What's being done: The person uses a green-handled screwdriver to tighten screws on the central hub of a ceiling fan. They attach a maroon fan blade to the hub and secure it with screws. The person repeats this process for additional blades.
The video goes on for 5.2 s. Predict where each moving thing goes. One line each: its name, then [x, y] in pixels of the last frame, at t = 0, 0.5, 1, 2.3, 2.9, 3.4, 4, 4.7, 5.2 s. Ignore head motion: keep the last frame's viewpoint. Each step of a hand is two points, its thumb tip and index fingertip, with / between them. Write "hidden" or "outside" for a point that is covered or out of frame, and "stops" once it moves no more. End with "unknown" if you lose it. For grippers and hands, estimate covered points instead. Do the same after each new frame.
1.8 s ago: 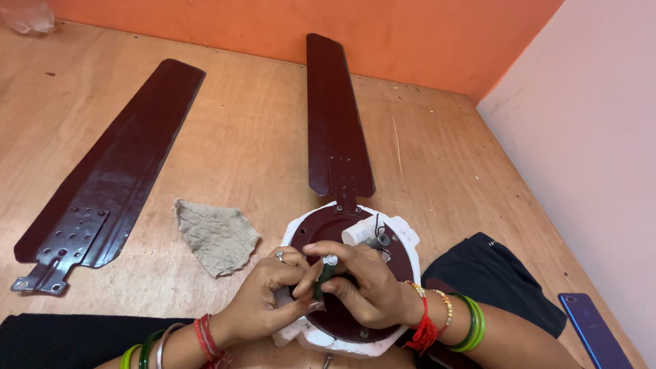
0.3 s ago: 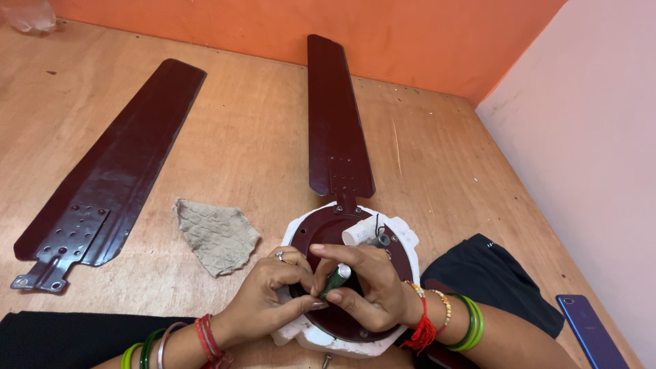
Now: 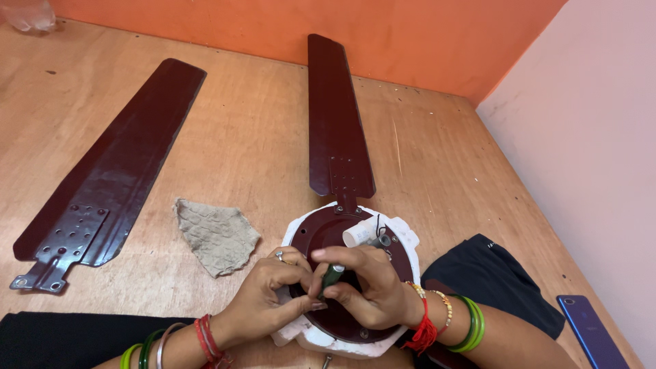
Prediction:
green-handled screwdriver: [330, 279] [330, 285] [324, 282] [333, 262] [348, 250] [347, 251] [346, 250] [338, 256] [339, 255]
small silver screw: [327, 361] [327, 361] [327, 361] hidden hidden hidden hidden [303, 278] [303, 277]
left hand: [318, 306]/[312, 300] [311, 308]/[313, 299] [311, 306]/[312, 299] [313, 348]/[326, 330] [294, 268]/[301, 254] [310, 281]/[306, 275] [310, 280]/[304, 276] [303, 286]/[306, 276] [303, 288]/[306, 277]
right hand: [324, 291]/[316, 253] [318, 303]/[322, 269] [311, 301]/[317, 263] [333, 267]/[330, 232] [344, 261]/[354, 229] [340, 263]/[347, 231] [339, 263]/[346, 230] [334, 265]/[338, 230] [335, 264]/[337, 227]

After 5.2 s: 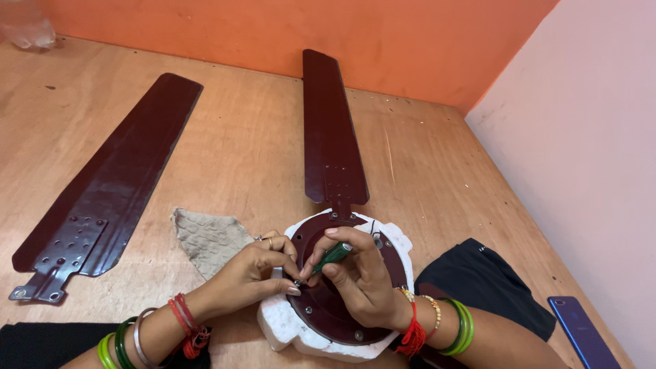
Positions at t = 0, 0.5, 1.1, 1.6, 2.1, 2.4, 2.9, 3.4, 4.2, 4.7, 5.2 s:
green-handled screwdriver: [330, 259] [328, 260] [321, 259] [322, 262] [317, 262] [316, 256] [320, 264] [317, 267] [314, 256] stops
left hand: [297, 295]/[300, 284] [298, 295]/[302, 283] [295, 293]/[302, 282] [298, 295]/[299, 283] [305, 294]/[300, 271] [306, 282]/[302, 274] [306, 285]/[305, 278] stops
right hand: [327, 269]/[328, 233] [321, 273]/[326, 236] [317, 269]/[320, 231] [311, 274]/[318, 228] [309, 274]/[313, 234] [315, 267]/[316, 226] [302, 280]/[310, 232] [300, 283]/[304, 228] [309, 271]/[299, 231] [304, 275]/[300, 230] [311, 277]/[298, 231]

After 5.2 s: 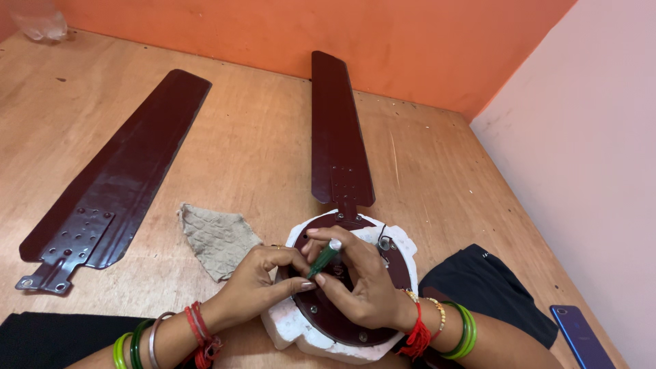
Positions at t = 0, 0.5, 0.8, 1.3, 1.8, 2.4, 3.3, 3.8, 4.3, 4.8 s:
green-handled screwdriver: [323, 259] [322, 259] [323, 258] [319, 255] [313, 252] [309, 250] [316, 255] [320, 256] stops
right hand: [319, 276]/[309, 230] [314, 283]/[309, 228] [315, 283]/[310, 224] [313, 274]/[306, 222] [316, 275]/[312, 222] stops

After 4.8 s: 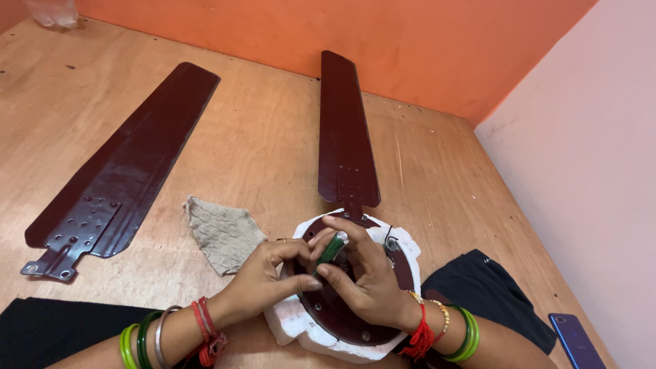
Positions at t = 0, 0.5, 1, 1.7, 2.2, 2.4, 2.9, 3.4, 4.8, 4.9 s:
green-handled screwdriver: [330, 252] [328, 254] [323, 250] [328, 256] [333, 256] [332, 257] [318, 255] [318, 249] [333, 269] [334, 268]
right hand: [320, 270]/[324, 217] [319, 271]/[318, 224] [323, 272]/[324, 222] [325, 276]/[334, 225] [331, 266]/[330, 229] [328, 268]/[327, 232] [326, 267]/[323, 235] [325, 269]/[327, 231] [320, 282]/[337, 261] [319, 281]/[337, 262]

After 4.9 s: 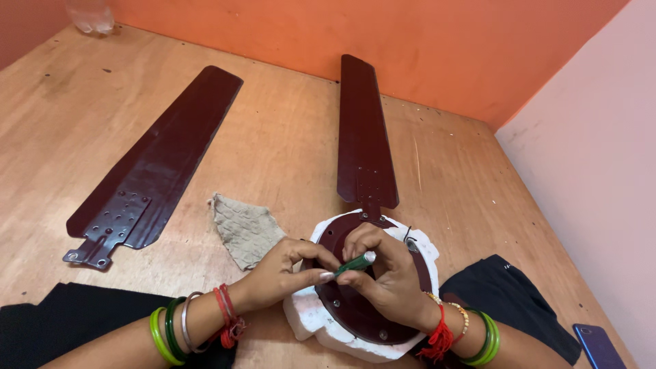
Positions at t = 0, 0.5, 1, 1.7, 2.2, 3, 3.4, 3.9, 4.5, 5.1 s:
green-handled screwdriver: [354, 265] [344, 252] [348, 246] [342, 239] [342, 243] [347, 249] [347, 252] [347, 252] [346, 254] [340, 250]
right hand: [339, 278]/[357, 260] [353, 254]/[349, 220] [348, 256]/[349, 225] [343, 245]/[338, 209] [344, 253]/[340, 219] [350, 264]/[353, 234] [344, 273]/[352, 233] [347, 257]/[349, 229] [345, 275]/[351, 236] [350, 251]/[346, 227]

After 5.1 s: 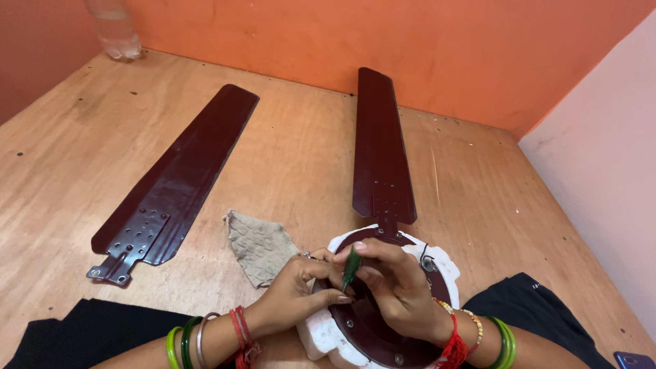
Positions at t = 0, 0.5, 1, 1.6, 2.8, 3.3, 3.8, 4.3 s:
green-handled screwdriver: [350, 270] [353, 265] [352, 267] [350, 265] [352, 268] [353, 264] [357, 262] [353, 257]
left hand: [345, 302]/[346, 298] [342, 302]/[346, 290] [342, 302]/[344, 294] [200, 270]/[250, 303] [326, 300]/[340, 289] [338, 306]/[342, 296] [343, 296]/[342, 290] [339, 289]/[350, 287]
right hand: [360, 271]/[355, 246] [360, 272]/[363, 245] [349, 281]/[357, 248] [353, 274]/[353, 244] [349, 284]/[359, 246] [357, 269]/[359, 242] [359, 266]/[363, 239] [363, 262]/[358, 233]

